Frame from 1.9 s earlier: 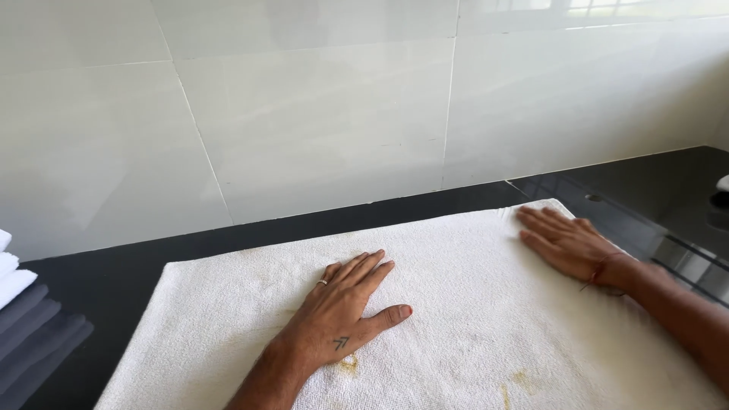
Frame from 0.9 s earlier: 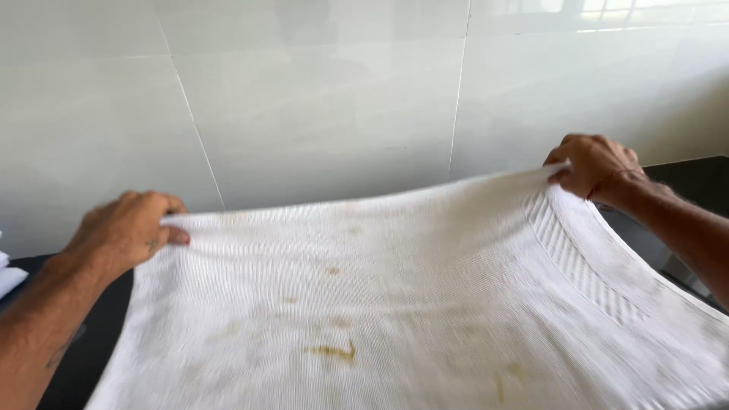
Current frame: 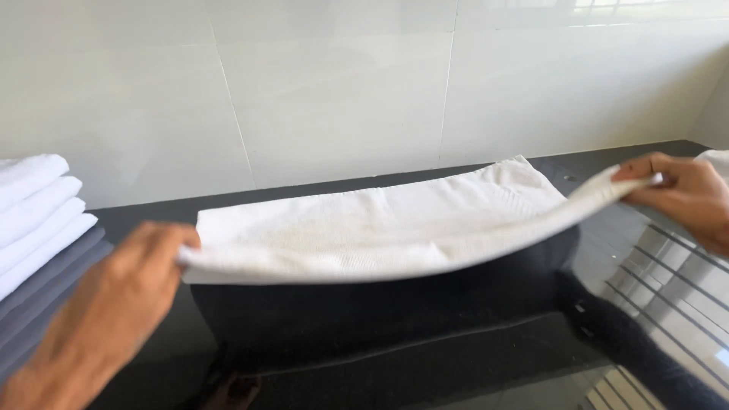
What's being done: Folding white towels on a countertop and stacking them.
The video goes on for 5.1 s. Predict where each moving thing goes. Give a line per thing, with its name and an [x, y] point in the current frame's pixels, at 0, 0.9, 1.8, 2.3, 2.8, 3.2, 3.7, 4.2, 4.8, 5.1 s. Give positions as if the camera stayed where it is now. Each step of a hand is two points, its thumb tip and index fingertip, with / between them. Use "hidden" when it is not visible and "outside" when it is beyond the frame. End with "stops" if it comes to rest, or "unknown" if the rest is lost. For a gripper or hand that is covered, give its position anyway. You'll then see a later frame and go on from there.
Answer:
stained white towel with ribbed border: [393, 233] [400, 295] [396, 291] [394, 288] [397, 287] [397, 284] [381, 284] [381, 293] [396, 280] [393, 276]
left hand: [172, 262]/[177, 245] [167, 296]/[153, 310] [219, 233]/[195, 211] [288, 238]/[254, 217] [282, 242]/[249, 224] [280, 240]/[249, 222] [354, 247]/[319, 224] [491, 260]/[443, 221] [467, 211]/[462, 195] [482, 197]/[483, 198]

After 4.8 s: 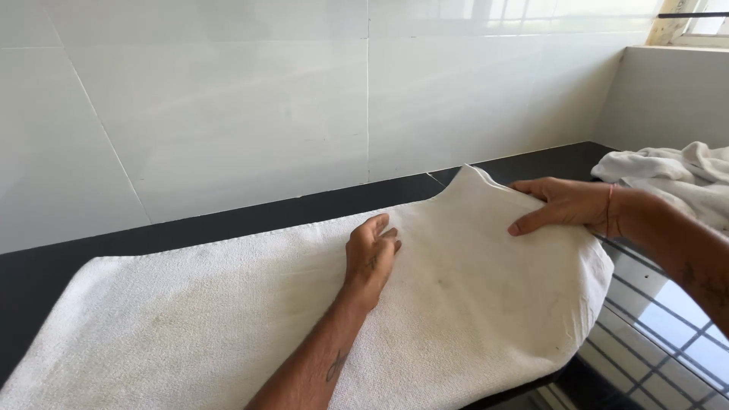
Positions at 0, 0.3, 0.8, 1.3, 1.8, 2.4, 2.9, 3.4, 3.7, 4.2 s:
stained white towel with ribbed border: [325, 313] [320, 311] [307, 314] [305, 319] [303, 324] stops
left hand: [391, 233]/[386, 215] [404, 219]/[406, 217] [392, 201]/[410, 225] [404, 223]/[397, 209] [401, 244]/[374, 227] [389, 246]/[363, 206] [381, 243]/[355, 206] [386, 245]/[361, 205] [382, 246]/[361, 207] [388, 245]/[360, 213]
right hand: [499, 228]/[497, 210] [456, 239]/[446, 211] [410, 253]/[399, 238] [453, 222]/[446, 216] [448, 262]/[444, 246] [486, 403]/[444, 310] [495, 368]/[452, 322] [470, 393]/[430, 338] outside/[430, 361] [488, 391]/[451, 349]

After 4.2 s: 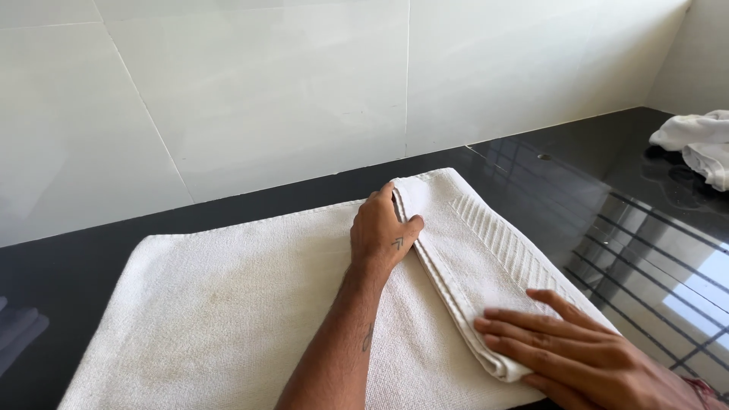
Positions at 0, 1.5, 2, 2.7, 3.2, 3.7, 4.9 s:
stained white towel with ribbed border: [328, 302] [333, 286] [337, 288] [334, 294] [335, 294] [334, 297] [337, 309]
left hand: [419, 221]/[389, 187] [441, 227]/[437, 191] [442, 261]/[428, 190] [443, 242]/[419, 190] [439, 240]/[421, 198] [447, 240]/[422, 197] [418, 254]/[387, 223]
right hand: [532, 376]/[492, 330] [432, 235]/[429, 200] [432, 221]/[433, 192] [425, 202]/[429, 181] [464, 258]/[442, 225] [493, 340]/[462, 280] [517, 395]/[466, 357]

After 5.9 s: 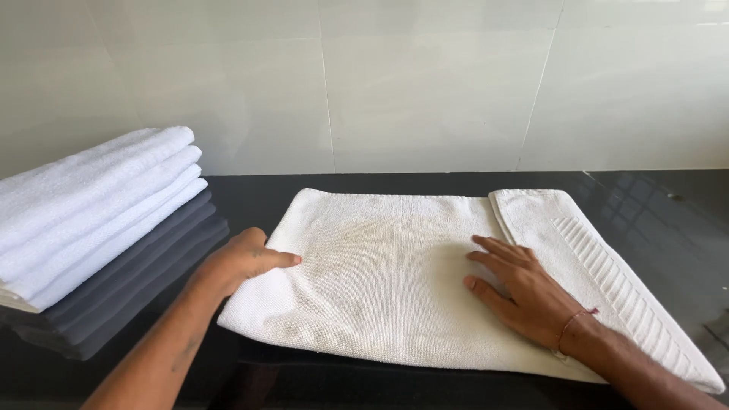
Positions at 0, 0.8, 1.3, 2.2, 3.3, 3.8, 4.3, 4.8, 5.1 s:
stained white towel with ribbed border: [439, 279] [497, 281] [507, 281] [508, 285] [508, 282] [516, 282] stops
left hand: [299, 258]/[266, 254] [469, 257]/[455, 262] [482, 272]/[469, 267] [524, 344]/[483, 262] [521, 354]/[485, 263] [517, 367]/[480, 278] [438, 363]/[447, 338] [426, 354]/[421, 343] [427, 358]/[429, 351]
right hand: [471, 283]/[468, 257] [488, 274]/[495, 245] [498, 275]/[501, 246] [541, 238]/[546, 240] [536, 312]/[507, 241] [529, 332]/[505, 273] [501, 388]/[497, 291] [515, 362]/[493, 299] [514, 375]/[488, 315]

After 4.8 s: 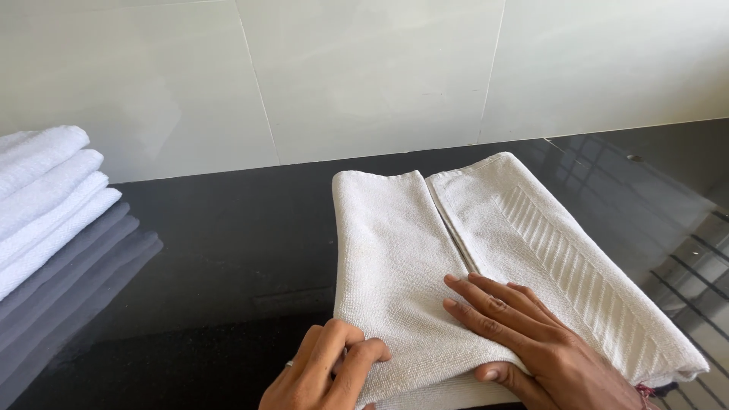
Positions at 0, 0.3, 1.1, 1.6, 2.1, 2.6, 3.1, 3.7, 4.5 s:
stained white towel with ribbed border: [478, 279] [475, 280] [463, 279] [455, 269] [458, 263] stops
left hand: [381, 375]/[376, 359] [384, 376]/[387, 365] [449, 371]/[445, 332] [469, 351]/[459, 330] [485, 341]/[470, 334] [489, 339]/[490, 290] [524, 353]/[509, 331] [515, 344]/[490, 340] [536, 360]/[514, 344]
right hand: [477, 372]/[450, 299] [477, 384]/[447, 316] [409, 222]/[404, 188] [401, 207]/[400, 180] [405, 198]/[406, 175] [411, 188]/[419, 170] [416, 186]/[418, 175] [415, 191]/[419, 178] [414, 194]/[419, 178]

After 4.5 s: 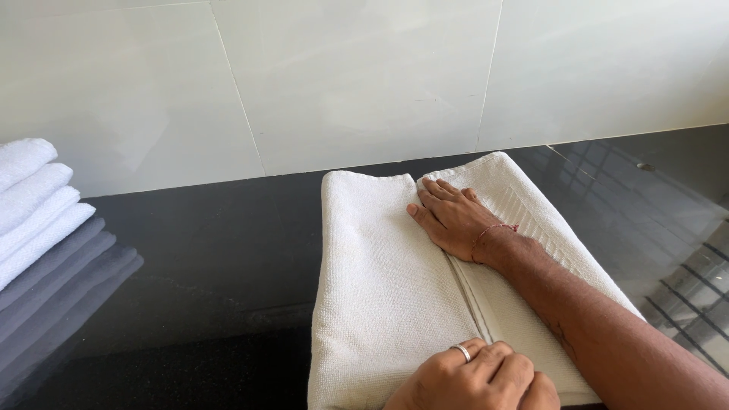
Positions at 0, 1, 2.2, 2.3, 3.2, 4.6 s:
left hand: [546, 391]/[521, 373] [549, 385]/[521, 354] [355, 406]/[355, 350] [347, 406]/[355, 354] [342, 395]/[338, 331] [361, 383]/[356, 363]
right hand: [414, 209]/[419, 191] [409, 213]/[419, 195] [417, 214]/[428, 210] [417, 213]/[428, 210] [404, 386]/[377, 302] [455, 322]/[420, 282]

